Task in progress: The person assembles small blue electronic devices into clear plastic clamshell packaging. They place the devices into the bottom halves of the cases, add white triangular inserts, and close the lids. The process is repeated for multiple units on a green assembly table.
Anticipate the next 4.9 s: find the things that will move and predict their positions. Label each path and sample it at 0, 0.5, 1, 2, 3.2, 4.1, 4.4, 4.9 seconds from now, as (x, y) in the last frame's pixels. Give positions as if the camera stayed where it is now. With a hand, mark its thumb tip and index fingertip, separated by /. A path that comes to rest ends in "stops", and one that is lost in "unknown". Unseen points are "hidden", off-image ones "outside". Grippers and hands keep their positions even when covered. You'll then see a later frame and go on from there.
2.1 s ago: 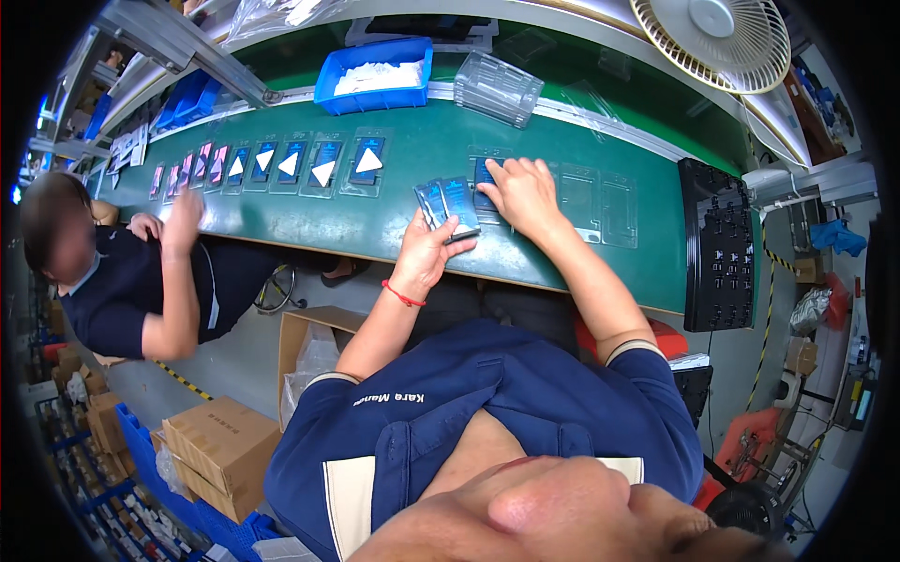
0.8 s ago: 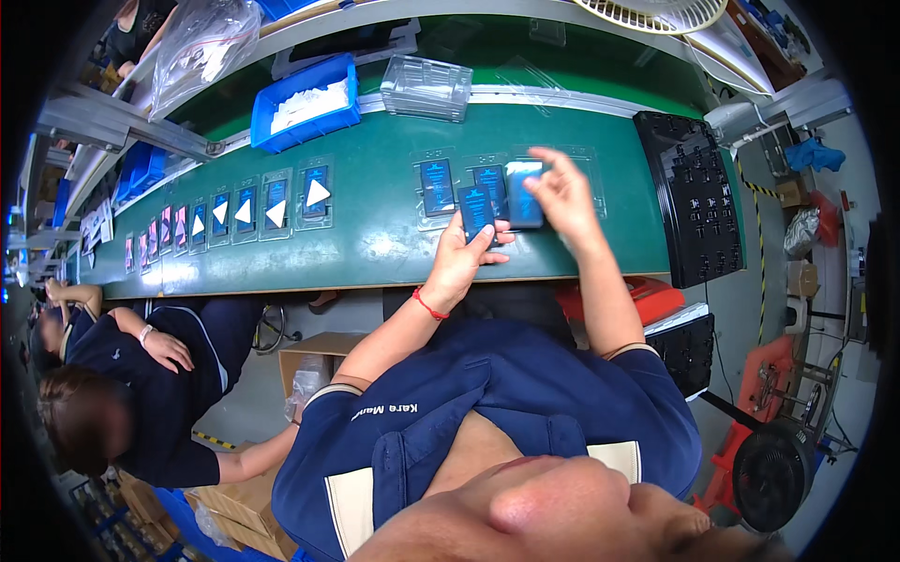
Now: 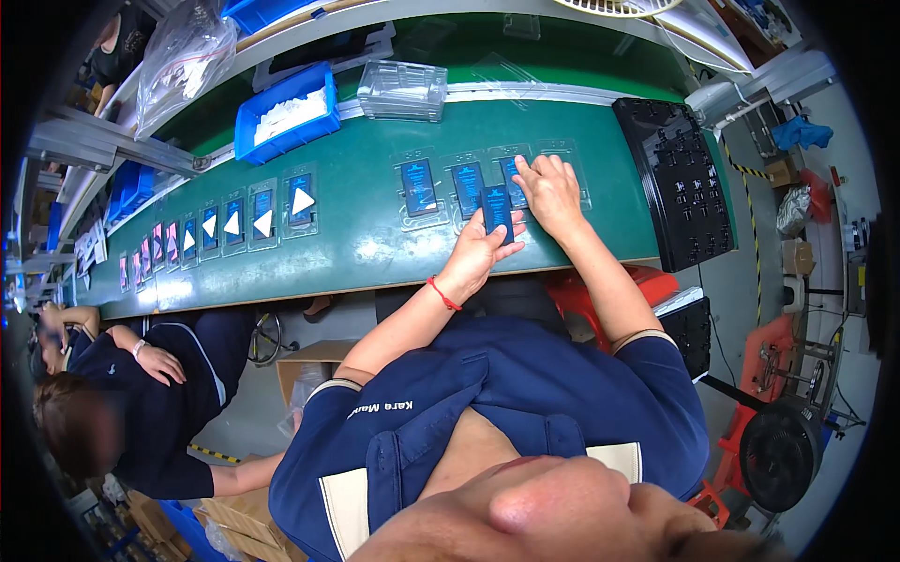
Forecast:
blue electronic device: (513, 180) (506, 179) (504, 180) (487, 187) stops
blue electronic device: (496, 214) (493, 215) (494, 216) (561, 181) (523, 186) stops
white triangular insert: hidden hidden hidden hidden hidden (370, 177) (373, 195) (376, 210)
white triangular insert: hidden hidden hidden hidden hidden (383, 172) (425, 207) (427, 212)
left hand: (506, 224)/(508, 204) (502, 224)/(497, 198) (504, 225)/(503, 199) (545, 236)/(557, 205) (326, 93)/(320, 89) (374, 177)/(371, 168) (367, 206)/(367, 198) (308, 112)/(294, 99)
right hand: (516, 180)/(517, 161) (513, 182)/(516, 162) (513, 188)/(516, 171) (562, 169)/(566, 152) (527, 179)/(527, 164) (394, 163)/(389, 150) (429, 191)/(425, 186) (433, 185)/(433, 173)

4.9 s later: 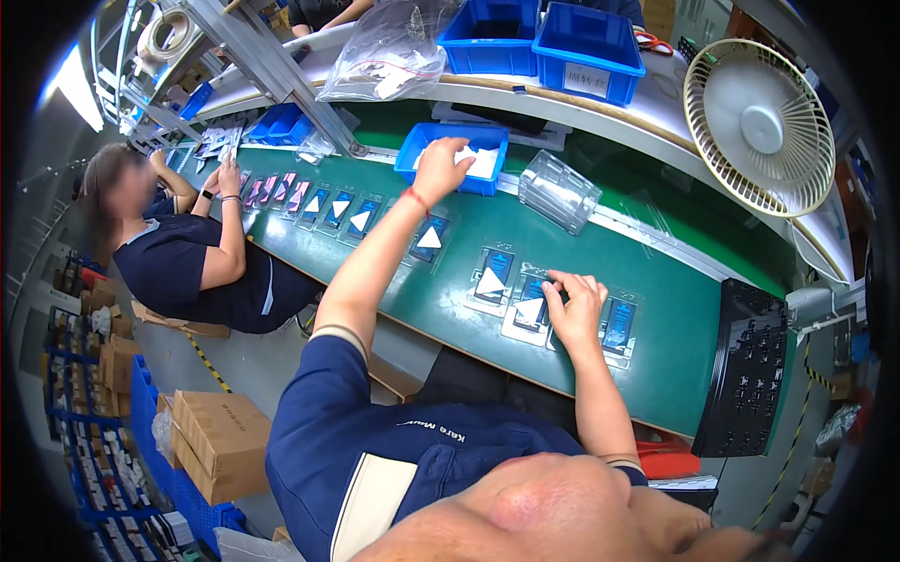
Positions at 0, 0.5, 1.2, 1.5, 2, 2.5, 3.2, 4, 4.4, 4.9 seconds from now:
white triangular insert: hidden hidden hidden (464, 149) (519, 221) (578, 313) (581, 316) stops
white triangular insert: hidden hidden hidden (467, 144) (526, 211) (556, 271) (620, 321) stops
black compartment tray: (745, 370) (745, 370) (745, 370) (745, 370) (745, 370) (745, 370) (745, 370) (748, 380) (753, 379) (699, 535)
left hand: (474, 164)/(467, 145) (483, 173)/(483, 148) (472, 145)/(472, 144) (458, 140)/(456, 143) (516, 206)/(516, 205) (551, 266)/(554, 262) (613, 319)/(617, 301) (606, 289)/(590, 287) (596, 279)/(582, 278) (592, 278)/(582, 277)
right hand: (547, 287)/(552, 277) (551, 285)/(555, 280) (548, 286)/(551, 280) (547, 286)/(551, 279) (556, 272)/(568, 253) (588, 308)/(596, 290) (648, 327)/(656, 321) (727, 379)/(743, 376) (734, 371)/(743, 376) (713, 496)/(708, 510)

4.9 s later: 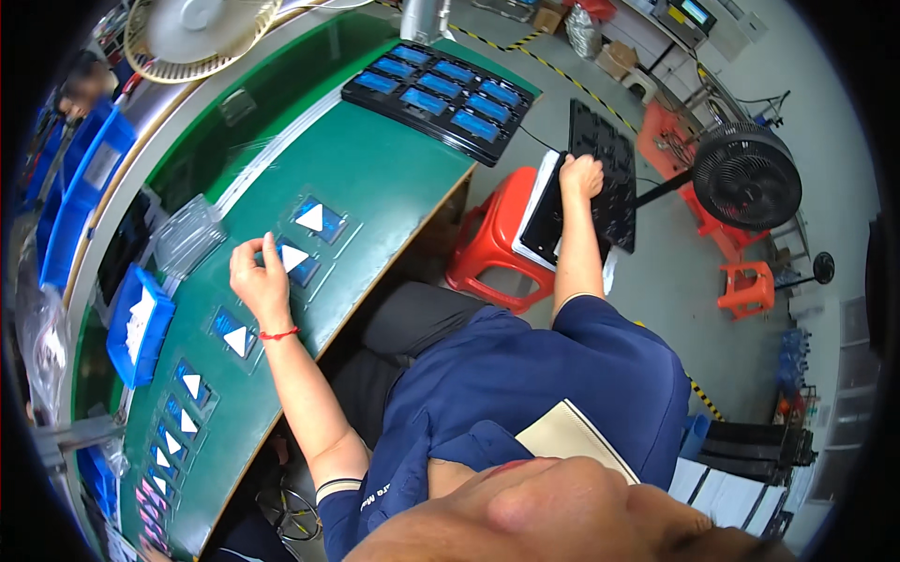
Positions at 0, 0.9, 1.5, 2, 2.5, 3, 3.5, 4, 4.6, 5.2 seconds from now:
black compartment tray: (602, 174) (573, 219) (575, 221) hidden hidden hidden hidden hidden hidden hidden
left hand: (266, 236)/(264, 246) (267, 238)/(264, 249) (280, 234)/(274, 244) (273, 234)/(239, 239) (266, 243)/(234, 247) (277, 240)/(259, 242) (278, 241)/(259, 243) unknown
right hand: (565, 157)/(579, 164) (538, 205)/(548, 208) (558, 173)/(569, 175) (351, 266)/(294, 240) (335, 280)/(281, 259) (332, 279)/(283, 254) unknown

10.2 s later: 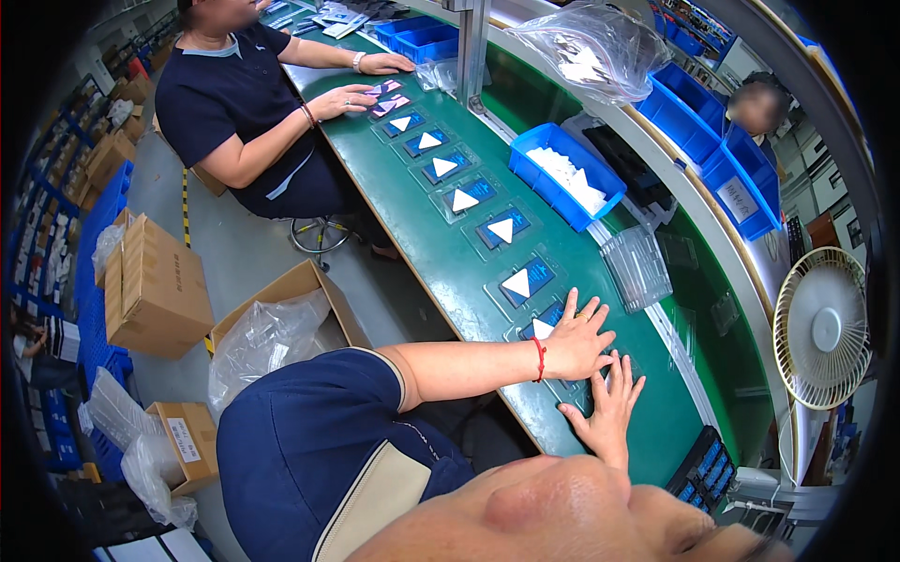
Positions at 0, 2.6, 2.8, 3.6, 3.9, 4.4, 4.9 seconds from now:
blue electronic device: (526, 281) (526, 281) (526, 281) (519, 275) (507, 255) (456, 204) (402, 143)
blue electronic device: (541, 325) (541, 325) (541, 325) (538, 321) (526, 299) (477, 241) (413, 169)
blue electronic device: hidden hidden hidden hidden hidden (530, 263) (462, 179)
clear plastic clamshell half: (523, 282) (523, 282) (523, 282) (517, 276) (504, 257) (453, 205) (398, 144)
clear plastic clamshell half: (539, 326) (539, 326) (539, 326) (535, 322) (523, 301) (475, 243) (409, 170)
clear plastic clamshell half: hidden hidden hidden hidden hidden (529, 265) (458, 181)
white triangular insert: (517, 282) (517, 282) (517, 282) (512, 276) (499, 257) (449, 204) (396, 144)
white triangular insert: (541, 329) (541, 329) (541, 329) (538, 325) (523, 304) (469, 244) (409, 172)
white triangular insert: hidden hidden hidden hidden hidden (521, 268) (469, 177)
clamshell with blue device and insert: (502, 228) (502, 228) (502, 228) (502, 228) (494, 216) (448, 170) (399, 119)
clamshell with blue device and insert: (468, 197) (468, 197) (468, 197) (468, 197) (468, 197) (419, 148) (378, 107)

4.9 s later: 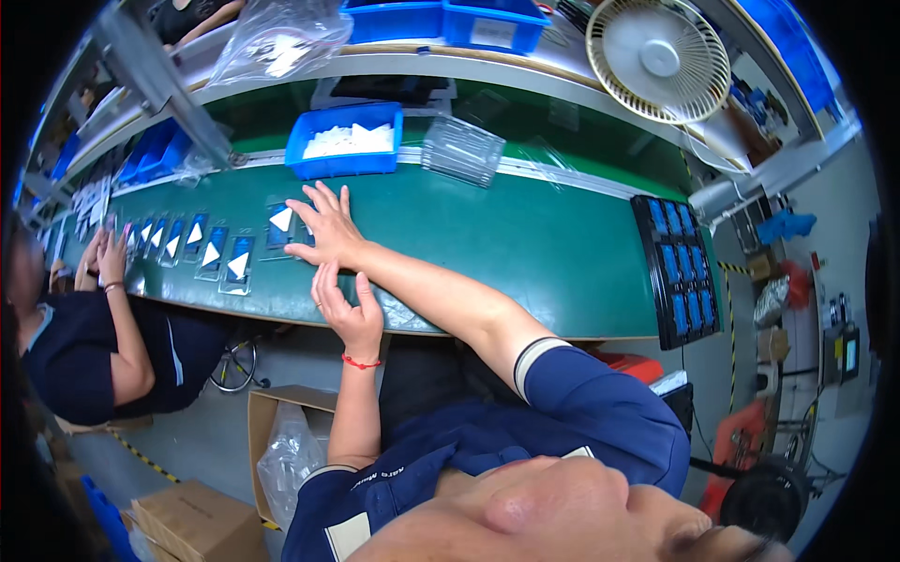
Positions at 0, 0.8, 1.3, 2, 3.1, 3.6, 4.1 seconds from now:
clear plastic clamshell half: hidden (494, 125) (513, 210) (536, 222) (613, 255) stops
clear plastic clamshell half: hidden hidden hidden hidden (515, 213) (506, 245) (506, 245)
left hand: (360, 274)/(339, 261) (446, 209)/(445, 201) (484, 213)/(472, 190) (505, 239)/(507, 243) (468, 210)/(466, 205) (438, 198)/(432, 193) (423, 195)/(415, 190)
right hand: (295, 252)/(296, 202) (499, 155)/(519, 114) (517, 229)/(547, 186) (509, 241)/(525, 206) (511, 231)/(533, 198) (470, 178)/(455, 140) (434, 169)/(466, 143)

